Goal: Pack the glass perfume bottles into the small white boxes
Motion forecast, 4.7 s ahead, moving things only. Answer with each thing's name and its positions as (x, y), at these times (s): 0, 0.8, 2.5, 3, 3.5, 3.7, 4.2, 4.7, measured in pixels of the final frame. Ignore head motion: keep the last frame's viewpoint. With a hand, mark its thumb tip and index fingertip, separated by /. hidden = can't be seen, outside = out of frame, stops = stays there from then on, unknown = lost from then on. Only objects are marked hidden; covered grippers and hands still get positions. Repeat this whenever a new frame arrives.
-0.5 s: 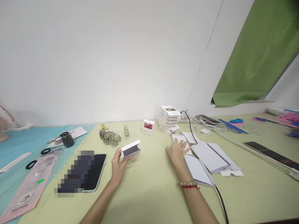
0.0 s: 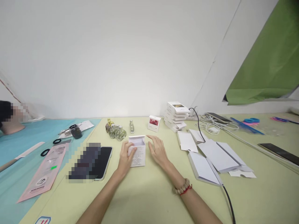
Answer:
white perfume box with yellow flower picture: (137, 152) (111, 148) (82, 147) (77, 149) (77, 150) (75, 150) (101, 138) (128, 148)
round glass perfume bottle with gold cap: (109, 128) (109, 128) hidden hidden hidden hidden (113, 129) (135, 128)
left hand: (135, 149)/(132, 144) (120, 143)/(123, 140) (89, 139)/(90, 137) (86, 139)/(87, 137) (87, 139)/(87, 138) (87, 139)/(86, 138) (90, 135)/(91, 133) (129, 145)/(118, 139)
right hand: (151, 143)/(148, 136) (129, 136)/(138, 125) (104, 124)/(108, 120) (105, 124)/(108, 122) (98, 132)/(102, 126) (97, 135)/(99, 130) (109, 133)/(112, 127) (136, 124)/(137, 114)

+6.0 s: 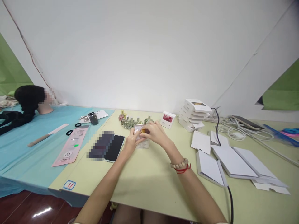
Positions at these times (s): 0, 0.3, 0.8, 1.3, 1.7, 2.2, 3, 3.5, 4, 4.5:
white perfume box with yellow flower picture: (142, 138) (142, 137) (147, 139) stops
left hand: (144, 139)/(141, 134) (143, 139)/(139, 131) (147, 140)/(140, 132) (143, 137)/(144, 134) (143, 136)/(144, 134) (144, 137)/(145, 135) (147, 140)/(148, 137) (146, 139)/(146, 137) (146, 139)/(146, 137) (147, 138)/(146, 134)
right hand: (140, 134)/(144, 134) (141, 136)/(141, 135) (156, 135)/(153, 129) (156, 136)/(152, 134) (154, 137)/(153, 136) (156, 134)/(154, 132) (155, 136)/(151, 133) stops

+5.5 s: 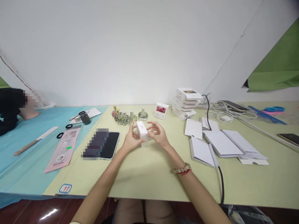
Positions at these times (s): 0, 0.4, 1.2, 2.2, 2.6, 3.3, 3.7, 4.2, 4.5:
white perfume box with yellow flower picture: (143, 134) (147, 130) (157, 115) (157, 115) (158, 111) (160, 110) stops
left hand: (144, 140)/(136, 122) (146, 140)/(144, 131) (137, 132)/(133, 123) (139, 132)/(137, 124) (140, 132)/(138, 128) (143, 139)/(146, 139) (146, 143)/(149, 144) (146, 142)/(148, 142) (146, 141)/(148, 142)
right hand: (147, 134)/(148, 123) (148, 142)/(147, 127) (157, 119)/(168, 111) (159, 118)/(161, 109) (161, 115)/(161, 108) (164, 114)/(165, 108) (187, 104)/(201, 100) (194, 101)/(188, 99) (193, 100)/(188, 100)

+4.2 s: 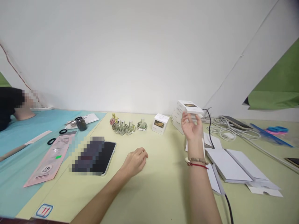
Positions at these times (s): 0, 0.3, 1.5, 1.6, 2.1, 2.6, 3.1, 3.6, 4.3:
white perfume box with yellow flower picture: (190, 108) (190, 109) (146, 142) (148, 143) (142, 140) (137, 144) stops
plain white cardboard box insert: (199, 146) (199, 146) (199, 146) (199, 146) (199, 146) (192, 144) (188, 142) (180, 143) (149, 135)
left hand: (143, 158)/(146, 158) (143, 157)/(146, 157) (143, 154)/(137, 138) (143, 155)/(139, 140) (145, 156)/(139, 138) (131, 145)/(130, 138) (130, 144)/(126, 133) (126, 142)/(123, 135) (135, 147)/(132, 133)
right hand: (196, 116)/(190, 113) (194, 115)/(190, 115) (156, 140)/(158, 140) (160, 141)/(162, 141) (144, 141)/(145, 146) unknown

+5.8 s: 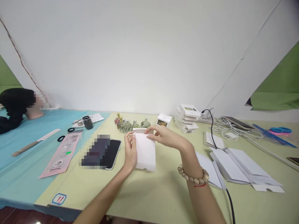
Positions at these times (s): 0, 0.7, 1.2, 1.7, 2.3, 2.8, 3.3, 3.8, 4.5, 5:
plain white cardboard box insert: (145, 150) (147, 146) (146, 146) (146, 147) (145, 150) (136, 146) (140, 120) (140, 132) (154, 124) (146, 132)
left hand: (135, 137)/(134, 134) (141, 141)/(134, 132) (133, 137)/(129, 130) (134, 138)/(131, 131) (135, 138)/(132, 135) (131, 132)/(134, 130) (124, 137)/(134, 128) (139, 138)/(139, 137) (139, 139)/(127, 129) (142, 141)/(139, 132)
right hand: (149, 136)/(146, 136) (147, 133)/(141, 126) (147, 130)/(143, 130) (146, 132)/(143, 132) (142, 130)/(138, 129) (144, 144)/(134, 131) (142, 129)/(142, 122) (143, 132)/(146, 113) (159, 121)/(164, 104) (148, 131)/(148, 111)

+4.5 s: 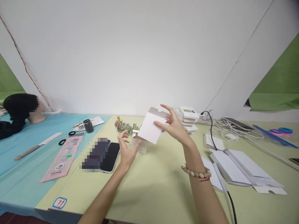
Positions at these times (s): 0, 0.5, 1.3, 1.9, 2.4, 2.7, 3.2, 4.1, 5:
white perfume box with yellow flower picture: (140, 145) (140, 145) (140, 145) hidden hidden hidden hidden (144, 141) (145, 153)
plain white cardboard box insert: (152, 126) (144, 134) (143, 133) (143, 134) (144, 137) (144, 136) (145, 138) (158, 121) (163, 121)
left hand: (139, 141)/(127, 132) (141, 143)/(138, 135) (139, 142)/(133, 130) (136, 137)/(134, 130) (135, 136)/(136, 131) (134, 136)/(140, 132) (135, 139)/(143, 136) (146, 151)/(138, 135) (148, 155)/(140, 140)
right hand: (157, 123)/(162, 106) (147, 133)/(147, 113) (151, 124)/(145, 120) (146, 124)/(152, 110) (142, 133)/(143, 114) (142, 138)/(142, 115) (147, 143)/(140, 118) (160, 126)/(164, 105) (162, 121)/(168, 106)

